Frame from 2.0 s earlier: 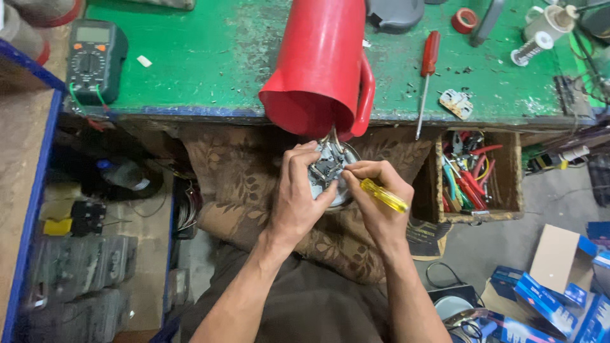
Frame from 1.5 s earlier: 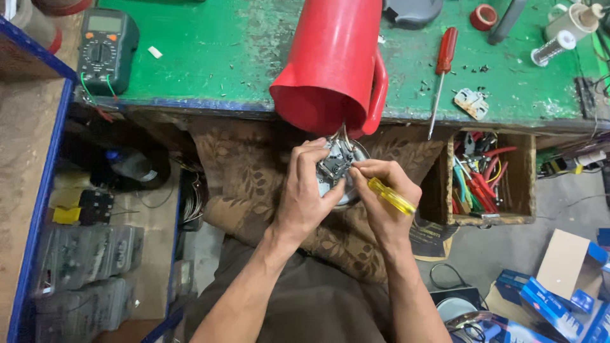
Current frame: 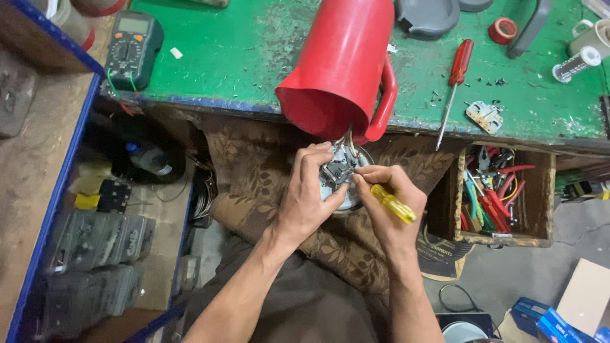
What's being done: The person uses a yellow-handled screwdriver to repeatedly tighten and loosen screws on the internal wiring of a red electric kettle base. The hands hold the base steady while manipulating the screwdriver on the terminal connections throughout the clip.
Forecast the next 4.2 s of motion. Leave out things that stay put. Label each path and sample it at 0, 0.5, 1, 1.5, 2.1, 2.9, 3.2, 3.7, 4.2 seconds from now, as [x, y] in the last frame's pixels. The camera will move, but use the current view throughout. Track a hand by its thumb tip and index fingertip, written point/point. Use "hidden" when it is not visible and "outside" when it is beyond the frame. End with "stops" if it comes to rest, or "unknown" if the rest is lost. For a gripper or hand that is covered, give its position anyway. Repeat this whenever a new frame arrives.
yellow-handled screwdriver: [384, 197] [402, 186] [395, 178] [387, 180] [389, 178] stops
right hand: [355, 178]/[362, 180] [363, 175]/[374, 173] [362, 166]/[370, 168] stops

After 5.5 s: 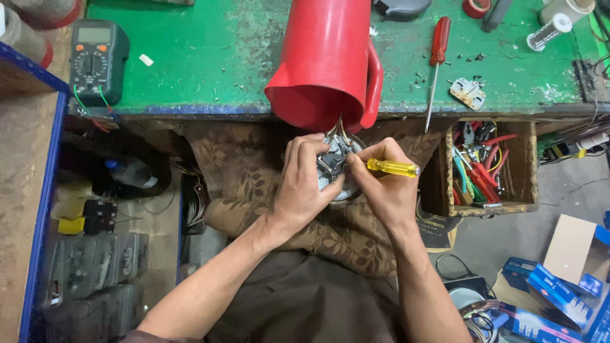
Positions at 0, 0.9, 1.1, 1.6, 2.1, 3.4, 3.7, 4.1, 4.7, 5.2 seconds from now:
yellow-handled screwdriver: [382, 166] [358, 179] [361, 181] [359, 186] [358, 187] [360, 193] [362, 192] [367, 187] stops
left hand: [339, 175]/[326, 150] [332, 178]/[324, 149] [333, 175]/[323, 147] [327, 178]/[324, 151] [328, 182]/[326, 156] [329, 182]/[327, 155] [333, 179]/[329, 155] [333, 180]/[331, 154] [336, 181]/[331, 154] [336, 173]/[330, 150]
right hand: [351, 156]/[357, 155] [324, 166]/[334, 166] [325, 167]/[335, 168] [325, 171]/[336, 175] [327, 170]/[338, 175] [328, 176]/[339, 181] [332, 175]/[343, 181] [336, 174]/[346, 178] [337, 175]/[348, 178] [333, 170]/[343, 173]

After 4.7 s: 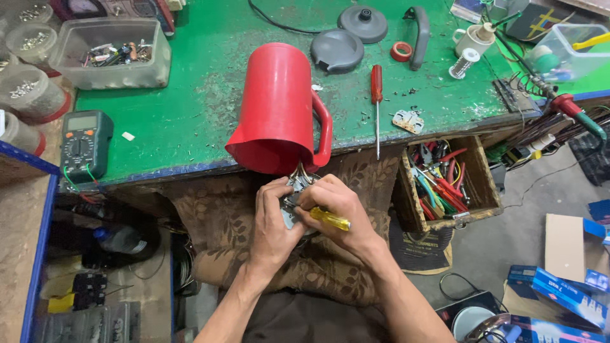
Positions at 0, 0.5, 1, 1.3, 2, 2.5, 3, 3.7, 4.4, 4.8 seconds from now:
yellow-handled screwdriver: [322, 215] [321, 213] [332, 212] [334, 205] [328, 197] [329, 197] [320, 201] [317, 202] stops
round metal kettle base with wiring: [296, 202] [295, 201] [296, 197] [297, 188] [296, 193] stops
left hand: [301, 215]/[290, 192] [300, 208]/[288, 188] [308, 199]/[286, 182] [313, 193]/[289, 173] [303, 200]/[286, 178] [302, 199]/[285, 177] [297, 202]/[286, 177] [299, 196]/[287, 175] [293, 201]/[283, 180] [294, 200]/[283, 180]
right hand: [295, 209]/[305, 210] [289, 205]/[299, 206] [302, 190]/[313, 192] [304, 180]/[316, 185] [300, 184]/[308, 181] [298, 187]/[305, 184] [292, 196]/[298, 194] [288, 195]/[294, 193] [286, 199]/[294, 199] [287, 199]/[294, 199]

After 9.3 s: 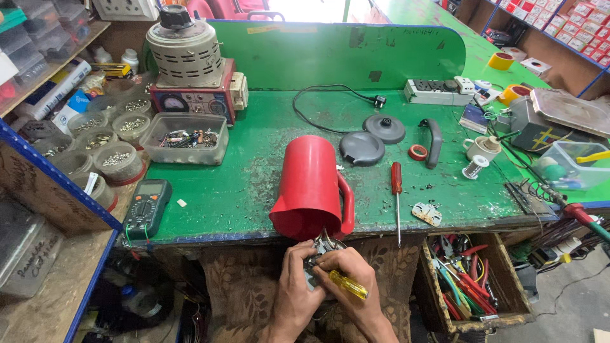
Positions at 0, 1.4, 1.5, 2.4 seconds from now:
yellow-handled screwdriver: [342, 281] [349, 189] [351, 188] [346, 276]
left hand: [319, 277]/[314, 252] [334, 272]/[315, 252] [334, 273]/[315, 253] [326, 274]/[314, 253]
right hand: [316, 270]/[322, 272] [335, 205]/[333, 205] [334, 202]/[336, 201] [325, 272]/[324, 270]

